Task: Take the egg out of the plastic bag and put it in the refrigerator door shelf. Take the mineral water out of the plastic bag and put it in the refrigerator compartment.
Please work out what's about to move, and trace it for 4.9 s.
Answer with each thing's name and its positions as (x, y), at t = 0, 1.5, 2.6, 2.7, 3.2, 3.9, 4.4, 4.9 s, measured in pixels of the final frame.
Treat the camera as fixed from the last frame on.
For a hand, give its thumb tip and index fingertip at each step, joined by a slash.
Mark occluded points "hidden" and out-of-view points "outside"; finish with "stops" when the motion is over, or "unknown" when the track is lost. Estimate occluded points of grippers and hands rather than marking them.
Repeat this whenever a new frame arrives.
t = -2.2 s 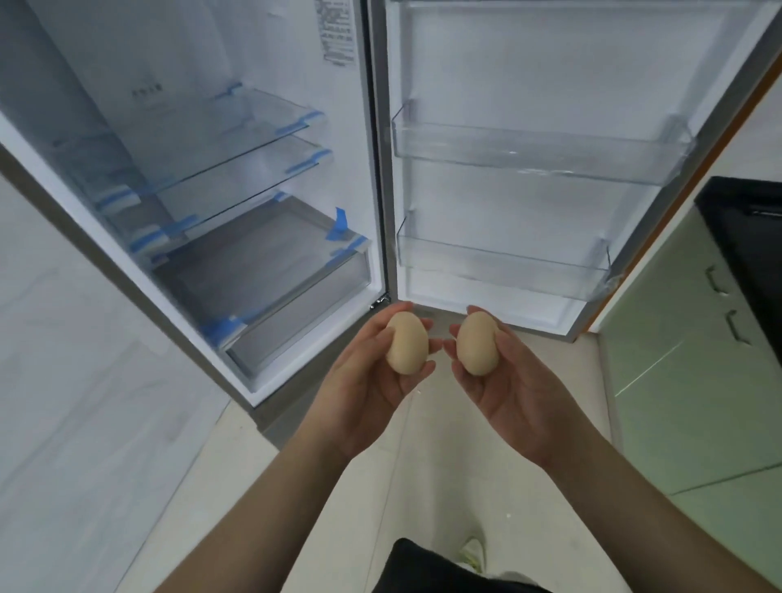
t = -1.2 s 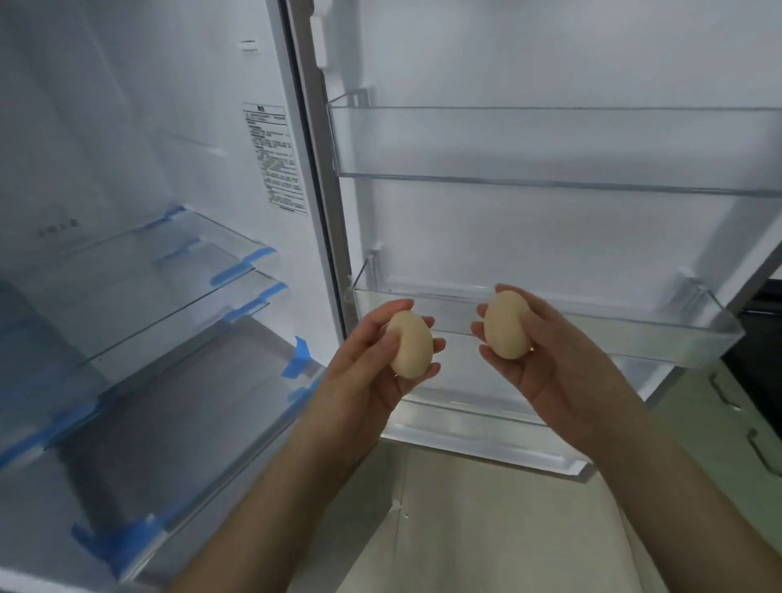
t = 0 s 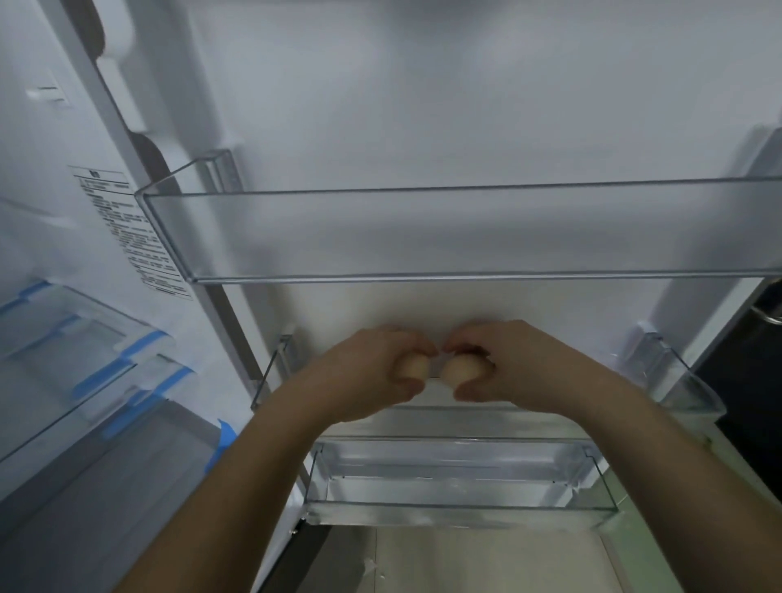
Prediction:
light brown egg: (412, 368) hidden (411, 440) (411, 440) hidden hidden hidden hidden
left hand: (423, 380)/(439, 346) (446, 401)/(437, 354) outside outside unknown
right hand: (452, 392)/(437, 344) (480, 395)/(473, 363) outside outside unknown

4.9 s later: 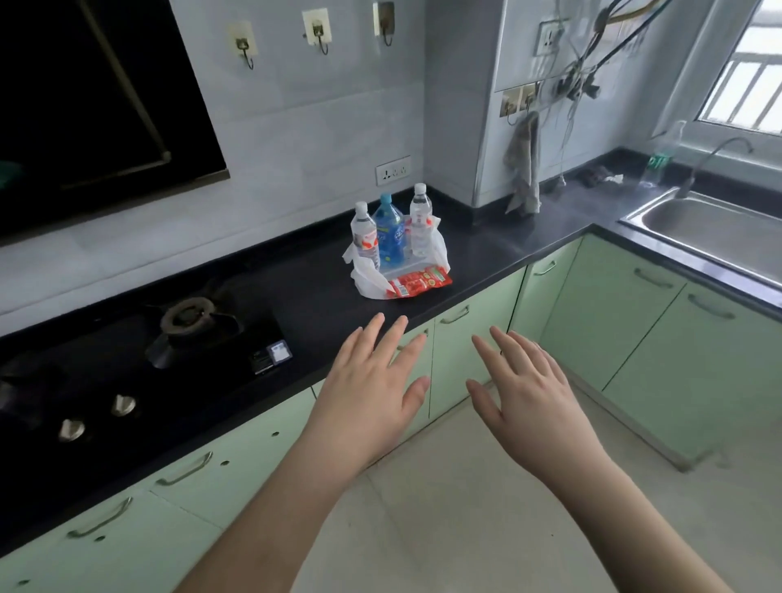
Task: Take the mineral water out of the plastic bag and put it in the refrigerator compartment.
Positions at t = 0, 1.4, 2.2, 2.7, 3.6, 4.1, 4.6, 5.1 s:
clear water bottle with white cap: (365, 237) (365, 237) (365, 237) (365, 237) (365, 239) (366, 234) (365, 207) (359, 207)
clear water bottle with white cap: (420, 220) (420, 220) (420, 220) (420, 220) (421, 217) (420, 217) (431, 201) (418, 202)
left hand: (429, 372)/(423, 324) (429, 238)/(421, 227) (404, 252)/(398, 235) (392, 258)/(386, 260) (382, 255)/(360, 252) (380, 250)/(361, 245) (383, 224)/(363, 215) (377, 226)/(355, 217)
right hand: (472, 382)/(481, 343) (457, 234)/(459, 214) (417, 239)/(416, 224) (414, 242)/(412, 234) (415, 233)/(417, 226) (412, 229)/(418, 223) (419, 216)/(427, 207) (407, 220)/(415, 208)

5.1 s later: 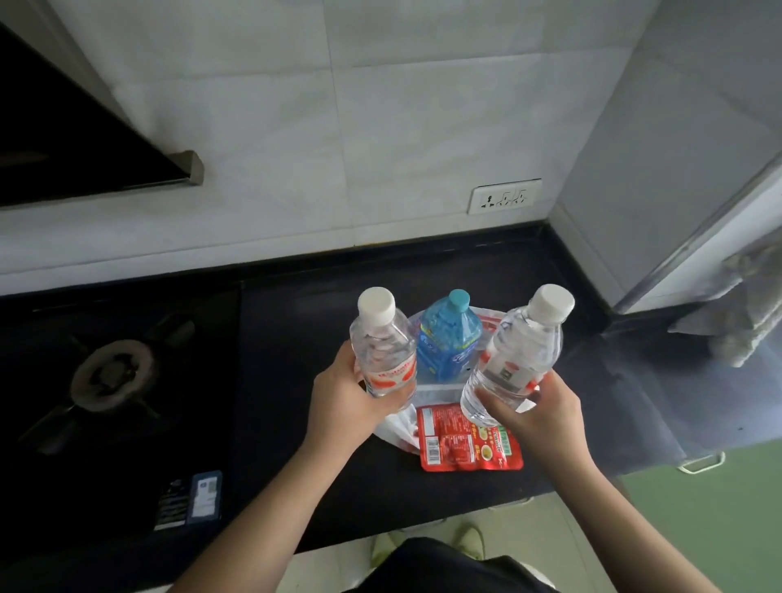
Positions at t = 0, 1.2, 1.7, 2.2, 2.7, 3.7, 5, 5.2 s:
clear water bottle with white cap: (385, 352) outside hidden hidden hidden hidden hidden hidden
clear water bottle with white cap: (516, 359) outside hidden hidden hidden hidden hidden hidden
left hand: (413, 389)/(380, 347) outside unknown
right hand: (478, 394)/(506, 358) outside unknown

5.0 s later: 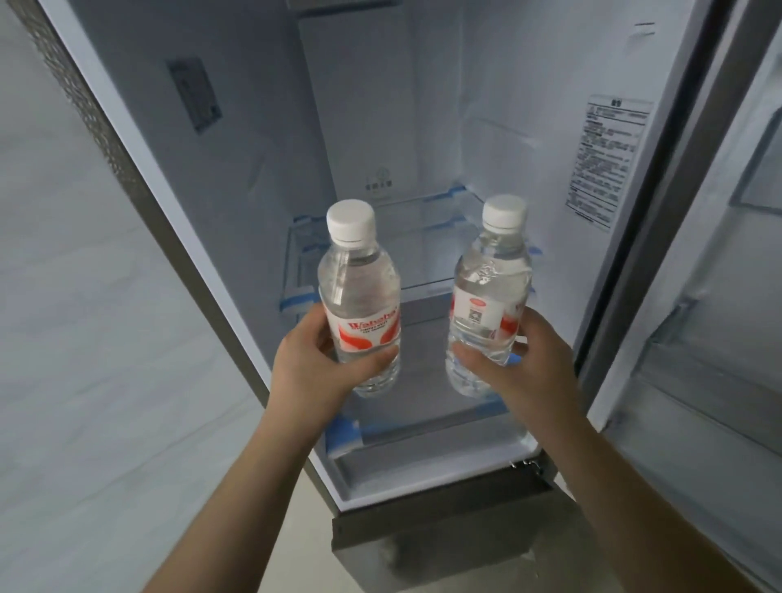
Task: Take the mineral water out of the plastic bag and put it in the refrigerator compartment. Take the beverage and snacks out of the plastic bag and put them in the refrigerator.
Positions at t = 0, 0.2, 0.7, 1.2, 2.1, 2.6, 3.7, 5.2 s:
clear water bottle with white cap: (362, 306) (343, 257) (327, 194) (355, 184) (347, 167) (351, 171) (341, 172) hidden
clear water bottle with white cap: (489, 300) (452, 242) (400, 185) (397, 174) (394, 156) (393, 159) (382, 160) hidden
left hand: (393, 354)/(365, 314) (381, 305)/(355, 274) (364, 233)/(339, 211) (380, 216)/(359, 201) (373, 194)/(353, 193) (378, 213)/(360, 222) (388, 281)/(386, 266) outside
right hand: (459, 348)/(486, 308) (433, 296)/(456, 264) (388, 233)/(409, 208) (390, 215)/(401, 197) (380, 196)/(385, 183) (393, 211)/(404, 211) (420, 296)/(430, 281) outside

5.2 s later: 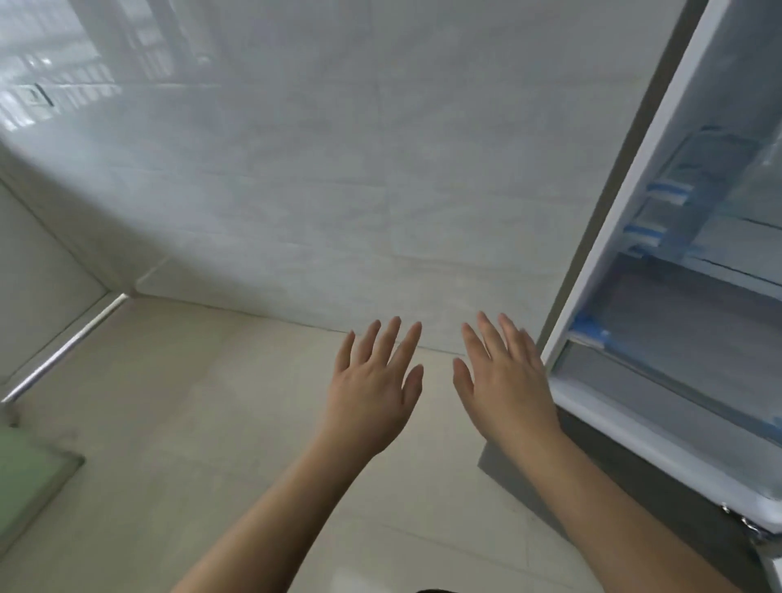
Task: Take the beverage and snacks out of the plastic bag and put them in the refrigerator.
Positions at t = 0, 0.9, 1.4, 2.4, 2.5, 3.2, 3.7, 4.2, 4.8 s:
left hand: (417, 367)/(412, 326) outside outside outside outside unknown
right hand: (456, 356)/(467, 332) (37, 497)/(26, 445) outside outside outside outside unknown

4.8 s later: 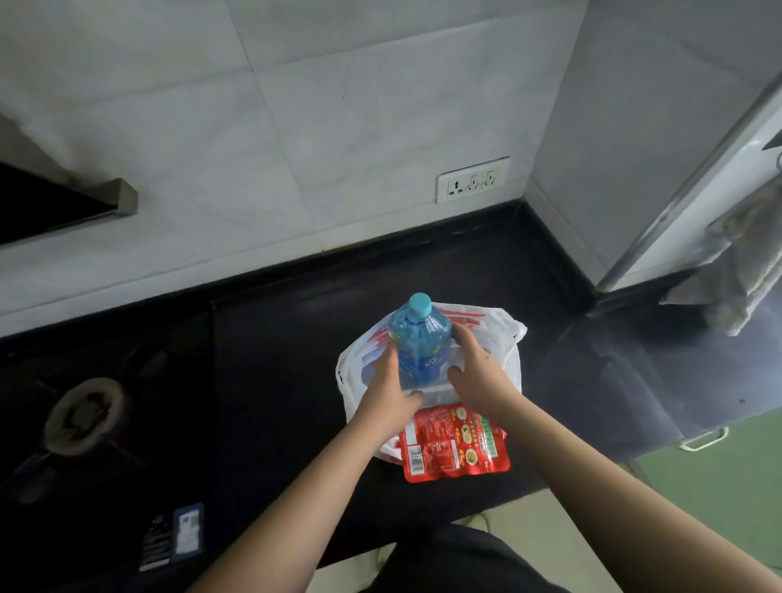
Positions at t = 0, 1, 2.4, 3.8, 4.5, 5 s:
blue beverage bottle: (420, 341) (416, 341) (391, 336) (303, 415) outside outside
red snack packet: (453, 443) (449, 440) hidden (428, 417) (375, 489) outside
left hand: (423, 390)/(400, 331) (446, 371)/(395, 336) (411, 367)/(376, 326) (332, 458)/(293, 406) outside outside
right hand: (455, 363)/(451, 320) (445, 433)/(440, 395) (460, 440)/(442, 406) (436, 411)/(440, 392) (384, 486)/(379, 460) outside

